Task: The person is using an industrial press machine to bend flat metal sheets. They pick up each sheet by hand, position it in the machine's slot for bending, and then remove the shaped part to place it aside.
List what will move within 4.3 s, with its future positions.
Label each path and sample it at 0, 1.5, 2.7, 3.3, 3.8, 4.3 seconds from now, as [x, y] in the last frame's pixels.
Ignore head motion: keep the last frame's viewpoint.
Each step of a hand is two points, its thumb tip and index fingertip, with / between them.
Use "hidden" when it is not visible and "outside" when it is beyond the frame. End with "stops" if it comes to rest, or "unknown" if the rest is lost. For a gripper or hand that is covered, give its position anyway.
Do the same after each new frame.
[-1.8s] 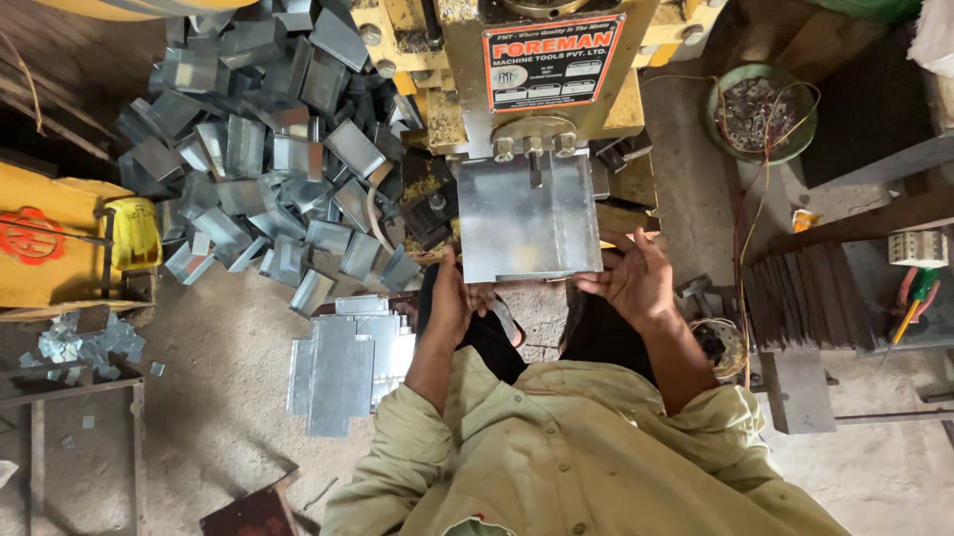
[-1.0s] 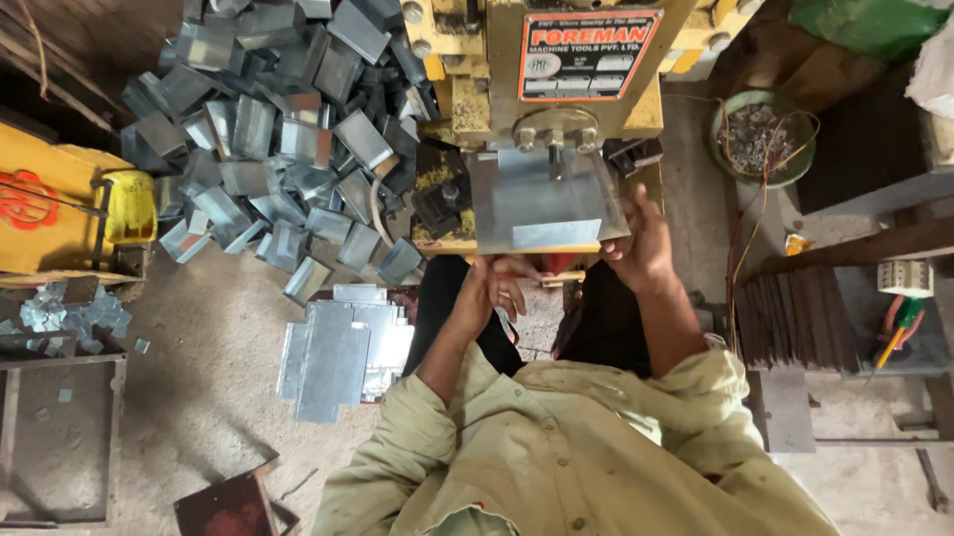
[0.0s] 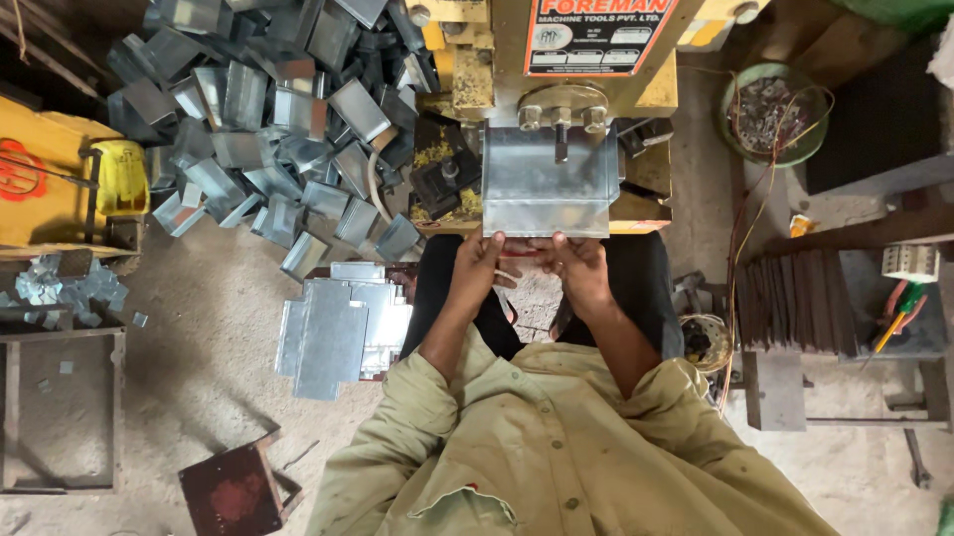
partly bent galvanized metal sheet: [547, 182] [553, 173] [560, 228] [400, 271] hidden hidden
left hand: [500, 236]/[509, 233] [513, 223]/[485, 190] [476, 252]/[494, 251] [395, 303]/[389, 290] [256, 271]/[244, 251] [364, 385]/[297, 361]
right hand: [558, 235]/[547, 236] [579, 229]/[617, 187] [620, 209]/[616, 202] [457, 317]/[446, 297] [511, 308]/[511, 308] [487, 324]/[486, 318]

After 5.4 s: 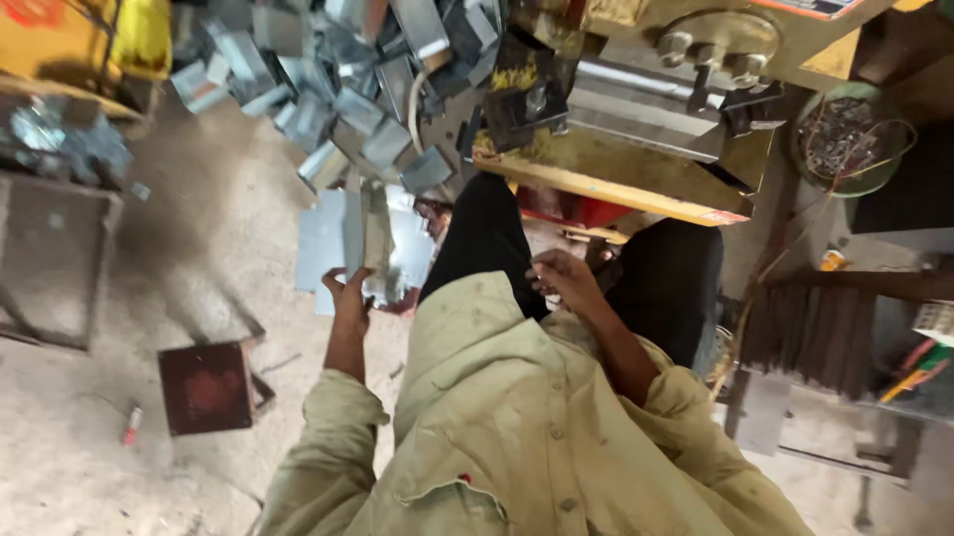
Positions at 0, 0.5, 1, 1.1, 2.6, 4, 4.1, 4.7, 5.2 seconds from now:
notched galvanized metal sheet: [365, 231] [525, 179] [636, 178] [638, 170] [649, 167] [673, 131] [657, 141] [645, 143] [647, 132]
left hand: [369, 272]/[340, 269] [510, 275]/[450, 231] [548, 208]/[555, 195] [555, 195]/[567, 189] [604, 220]/[597, 190] [536, 159]/[579, 158] [543, 162]/[592, 169] [580, 180]/[582, 157] [608, 198]/[612, 203]
right hand: [539, 265]/[534, 264] [569, 299]/[571, 243] [703, 237]/[723, 200] [711, 223]/[722, 191] [683, 322]/[666, 325] [776, 165]/[707, 161] [761, 159]/[712, 154] [637, 205]/[620, 196] [649, 195]/[629, 192]

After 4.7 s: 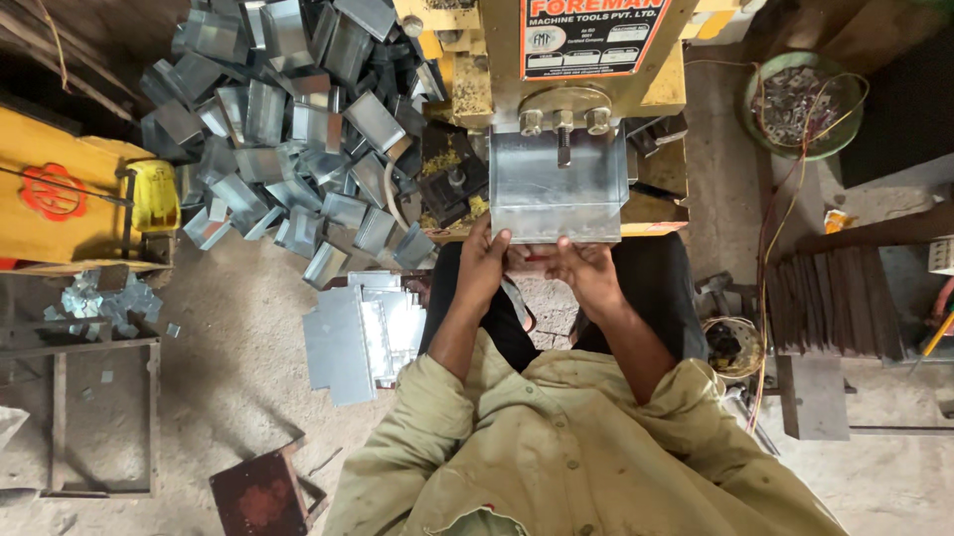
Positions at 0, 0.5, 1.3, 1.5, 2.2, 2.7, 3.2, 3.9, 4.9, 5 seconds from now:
notched galvanized metal sheet: [556, 186] [554, 177] [580, 230] [554, 170] [563, 158] [570, 224] [413, 296] hidden hidden hidden
left hand: [508, 233]/[507, 211] [533, 243]/[545, 244] [458, 211]/[506, 204] [500, 223]/[487, 191] [524, 203]/[483, 173] [513, 263]/[497, 241] [389, 326]/[396, 323] [354, 317]/[308, 315] [356, 374]/[298, 360] [344, 354]/[315, 353]
right hand: [562, 242]/[549, 236] [571, 231]/[556, 231] [665, 204]/[638, 173] [603, 212]/[627, 162] [598, 195]/[632, 155] [634, 219]/[621, 208] [474, 328]/[465, 301] [513, 306]/[507, 305] [528, 310]/[522, 309] [528, 307]/[522, 305]

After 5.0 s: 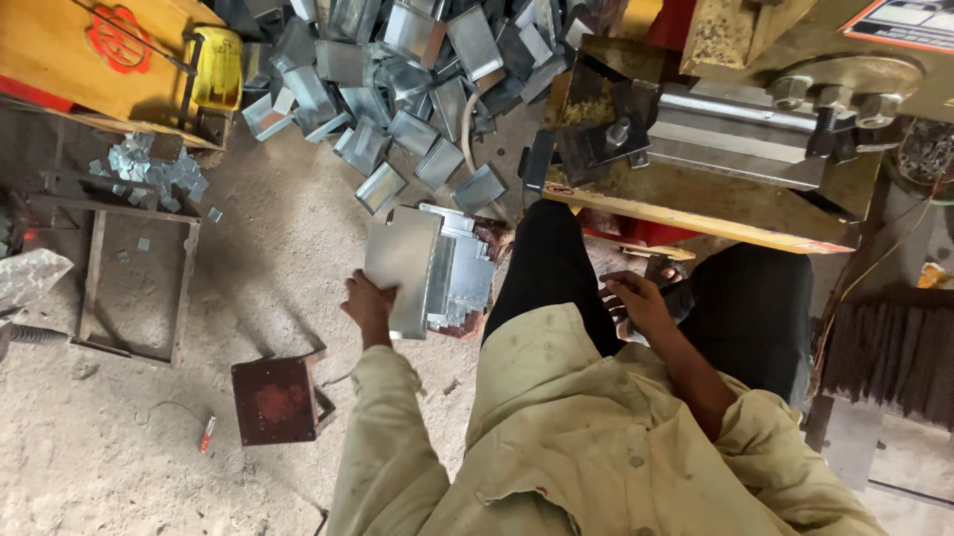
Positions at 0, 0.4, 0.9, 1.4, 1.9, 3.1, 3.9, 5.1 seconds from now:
notched galvanized metal sheet: [405, 270] [450, 222] [677, 248] [691, 180] [703, 178] [696, 193] [731, 146] [701, 154]
left hand: [398, 283]/[369, 274] [431, 269]/[422, 276] [612, 206]/[619, 199] [616, 197]/[625, 203] [591, 177]/[621, 188] [630, 223]/[628, 229] [577, 178]/[615, 195] [650, 241]/[659, 244]
right hand: [611, 283]/[602, 279] [623, 271]/[606, 272] [758, 282]/[732, 241] [779, 214]/[796, 185] [857, 194]/[818, 170] [811, 241]/[745, 237] [877, 205]/[771, 193] [714, 218]/[695, 216]

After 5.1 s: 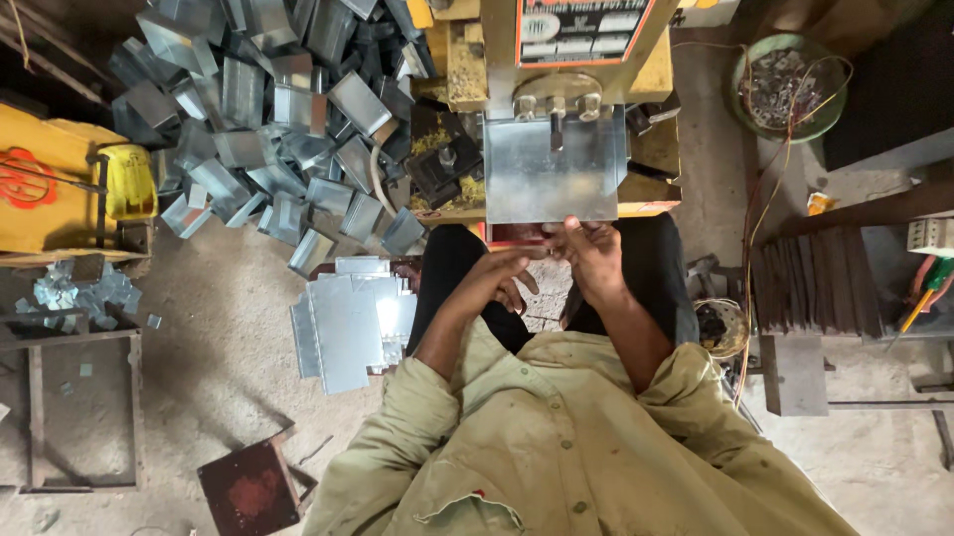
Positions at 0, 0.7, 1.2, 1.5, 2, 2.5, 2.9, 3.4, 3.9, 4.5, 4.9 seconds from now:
notched galvanized metal sheet: [553, 168] [583, 227] [551, 157] [552, 137] [564, 148] [542, 237] [365, 306] hidden hidden hidden hidden
notched galvanized metal sheet: [346, 332] [346, 332] [346, 332] [346, 332] [346, 332] [346, 332] [346, 332] [346, 332] [346, 330] [349, 281] [532, 238]
left hand: [519, 254]/[537, 254] [527, 229]/[532, 251] [509, 205]/[477, 165] [503, 189]/[476, 156] [525, 193]/[476, 135] [457, 278]/[474, 277] [359, 349]/[368, 360] [321, 277]/[287, 262] [332, 352]/[284, 348] [286, 318]/[286, 318] [459, 242]/[464, 226]
right hand: [572, 221]/[560, 222] [641, 207]/[598, 207] [581, 200]/[618, 155] [587, 184]/[618, 145] [594, 173]/[627, 129] [594, 237]/[617, 206] [451, 345]/[441, 331] [484, 326]/[477, 321] [487, 311]/[482, 306] [522, 278]/[501, 285] [617, 275]/[599, 247]

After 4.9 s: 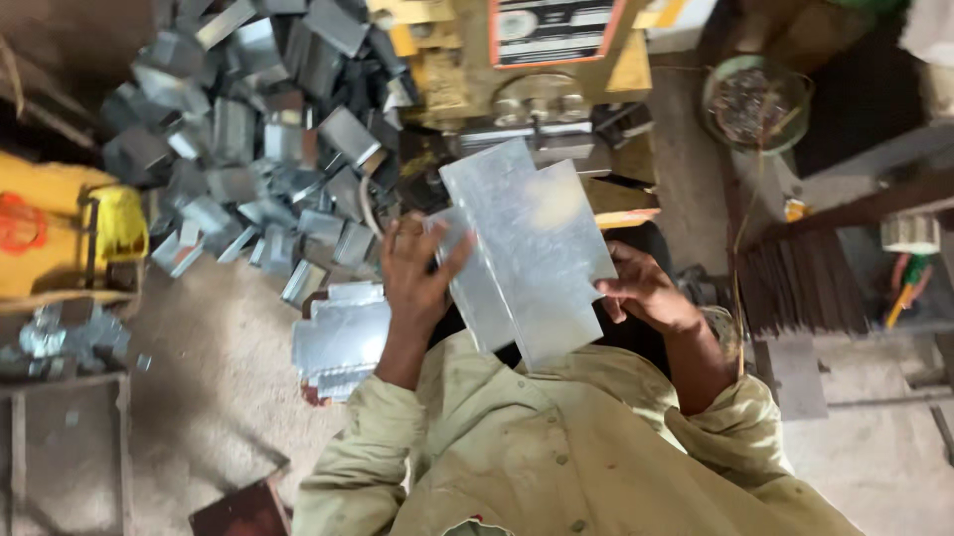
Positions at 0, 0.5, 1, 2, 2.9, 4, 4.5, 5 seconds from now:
notched galvanized metal sheet: [522, 253] [544, 212] [541, 212] [543, 221] [540, 202] [539, 188] [552, 169] [552, 214]
left hand: [453, 256]/[457, 240] [480, 246]/[494, 255] [463, 230]/[486, 234] [511, 266]/[514, 247] [460, 241]/[485, 244] [496, 229]/[484, 203] [520, 258]/[528, 246] [531, 251]/[530, 275]
right hand: [604, 284]/[586, 259] [618, 237]/[599, 228] [658, 212]/[599, 217] [653, 264]/[647, 254] [655, 209]/[589, 215] [550, 242]/[536, 244] [590, 235]/[561, 236] [620, 230]/[582, 225]

